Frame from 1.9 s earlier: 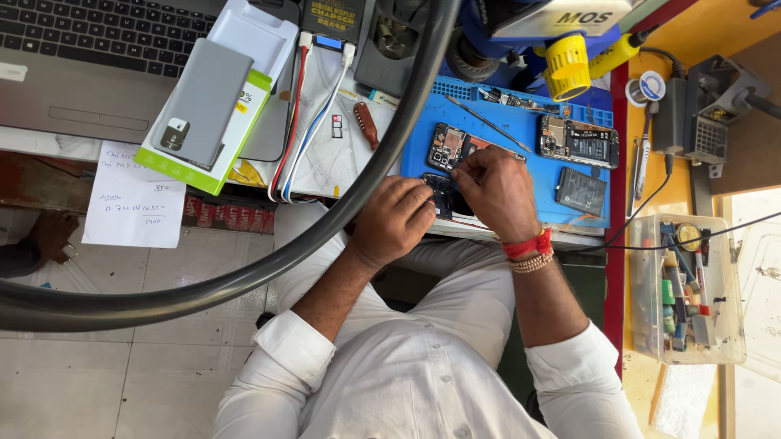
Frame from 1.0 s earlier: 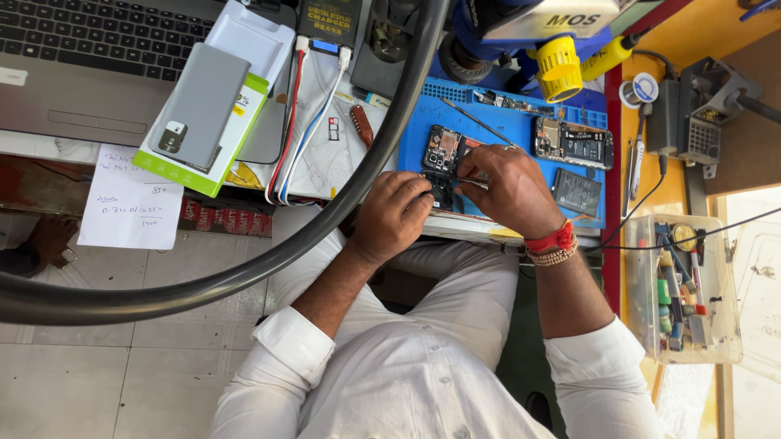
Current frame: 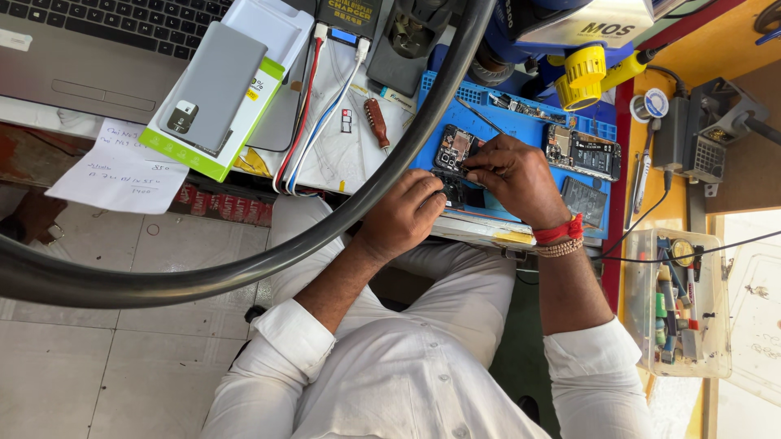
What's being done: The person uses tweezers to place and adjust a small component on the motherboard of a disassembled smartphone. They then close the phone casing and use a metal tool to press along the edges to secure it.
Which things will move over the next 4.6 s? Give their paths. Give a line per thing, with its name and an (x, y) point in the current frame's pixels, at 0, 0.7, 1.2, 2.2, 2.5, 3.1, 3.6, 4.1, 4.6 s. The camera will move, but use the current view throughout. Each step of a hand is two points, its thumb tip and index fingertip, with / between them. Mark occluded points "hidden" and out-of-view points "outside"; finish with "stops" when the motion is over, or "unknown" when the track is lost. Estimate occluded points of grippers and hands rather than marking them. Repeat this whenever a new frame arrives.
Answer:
black plastic motherboard cover: (455, 191) (457, 193) (455, 192) (459, 191) (465, 195) (473, 196) (466, 193) (461, 191) (461, 189)
metal tweezers: (467, 182) (468, 182) (472, 180) (471, 178) (481, 178) (493, 175) (484, 174) (465, 174) (462, 173)
left hand: (441, 199)/(439, 198) (443, 200)/(440, 200) (443, 203)/(445, 197) (445, 206)/(448, 195) (443, 214)/(461, 194) (452, 214)/(463, 194) (452, 207)/(454, 192) (449, 204)/(448, 193) (448, 205)/(447, 193)
right hand: (468, 177)/(466, 160) (468, 180)/(464, 165) (472, 187)/(462, 168) (470, 194)/(467, 170) (471, 187)/(468, 166) (477, 187)/(479, 159) (474, 182)/(483, 166) (471, 182)/(467, 167) (473, 179)/(466, 167)

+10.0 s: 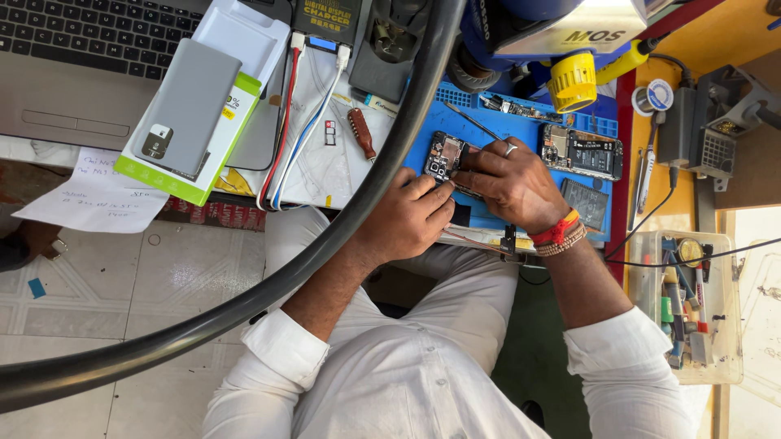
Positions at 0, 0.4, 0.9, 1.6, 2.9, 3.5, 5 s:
metal tweezers: (466, 191) (467, 190) (472, 190) (474, 189) (468, 191) (487, 191) (484, 187)
left hand: (447, 217)/(446, 200) (449, 218)/(446, 203) (456, 223)/(450, 206) (462, 226)/(455, 206) (458, 217)/(449, 205) (460, 217)/(456, 203) (466, 217)/(453, 199)
right hand: (475, 188)/(454, 176) (470, 183)/(457, 177) (470, 180)/(458, 174) (478, 178)/(460, 172) (481, 187)/(458, 169) (471, 198)/(479, 185) (471, 193)/(480, 181)

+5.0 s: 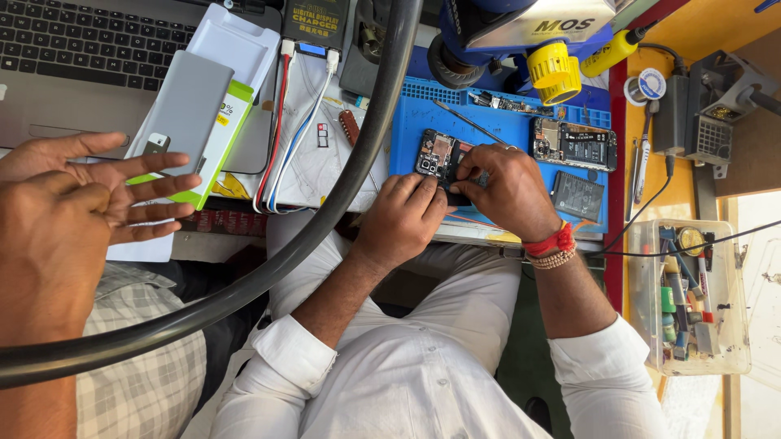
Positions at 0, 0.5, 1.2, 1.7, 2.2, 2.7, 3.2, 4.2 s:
metal tweezers: (470, 180) (453, 183) (451, 185) (450, 185) (447, 187) (448, 184) (454, 183) (458, 181)
left hand: (453, 211)/(439, 193) (453, 209)/(438, 190) (453, 211)/(438, 195) (452, 211)/(438, 193) (447, 213)/(436, 200) (431, 206)/(432, 194) (439, 208)/(434, 197) (442, 203)/(441, 192)
right hand: (458, 186)/(466, 174) (453, 178)/(454, 166) (463, 182)/(448, 173) (465, 186)/(444, 173) (451, 200)/(443, 175) (452, 192)/(442, 174) (463, 186)/(447, 174) (467, 181)/(449, 167)

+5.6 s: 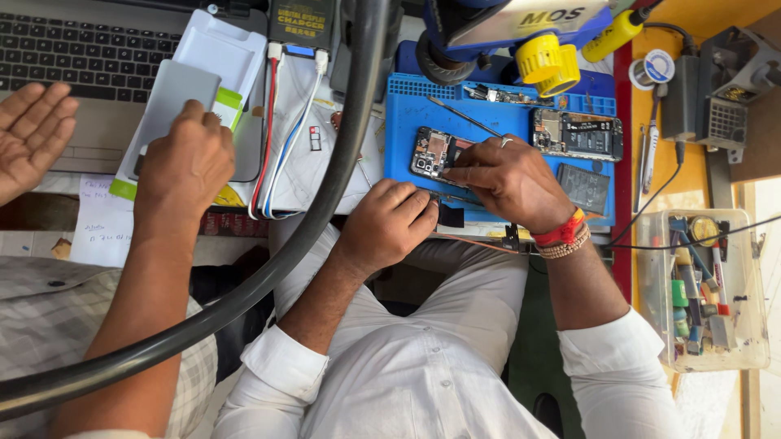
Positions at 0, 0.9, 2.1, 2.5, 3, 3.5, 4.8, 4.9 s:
metal tweezers: (460, 199) (450, 191) (443, 182) (444, 182) (442, 182) (439, 185) (446, 184) (445, 183)
left hand: (430, 216)/(431, 205) (425, 213)/(426, 200) (428, 202)/(428, 191) (429, 202)/(429, 192) (425, 204)/(424, 194) stops
right hand: (465, 184)/(447, 174) (456, 191)/(452, 177) (449, 183)/(451, 171) (446, 185)/(441, 171) stops

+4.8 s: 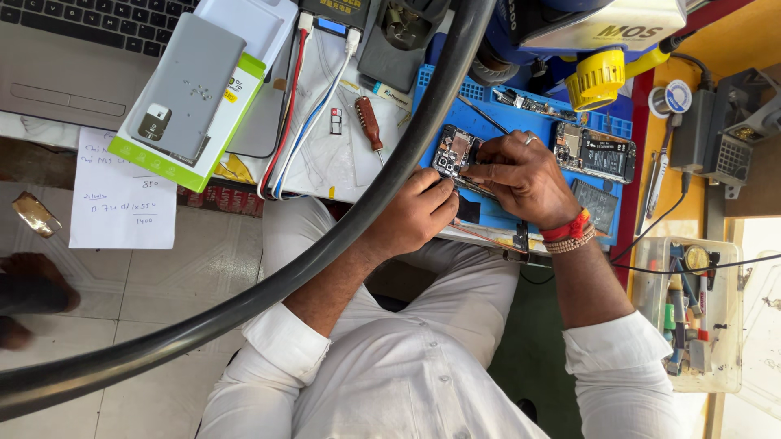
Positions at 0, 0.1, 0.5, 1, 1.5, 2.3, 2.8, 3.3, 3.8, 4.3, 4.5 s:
black plastic motherboard cover: (465, 209) (464, 208) (468, 208) (476, 208) (480, 205) (484, 198) (469, 194) (476, 193) (471, 187) stops
metal tweezers: (476, 187) (475, 186) (475, 189) (484, 186) (492, 182) (489, 176) (501, 181) (498, 181) (490, 170) (474, 173) (472, 173)
left hand: (448, 212)/(451, 196) (449, 210)/(451, 196) (452, 206)/(451, 198) (460, 209)/(461, 195) (466, 204)/(463, 195) (471, 201)/(469, 189) (462, 202)/(467, 190) (466, 199)/(471, 186) (462, 191)/(463, 182) stops
right hand: (473, 186)/(465, 174) (471, 189)/(465, 175) (488, 185)/(464, 171) (493, 185)/(474, 168) (499, 174)/(486, 158) (487, 178)/(494, 171) (503, 188)/(505, 176) (491, 191)/(497, 178) (482, 177)/(487, 164) (491, 182)/(478, 169) (490, 180)/(477, 169)

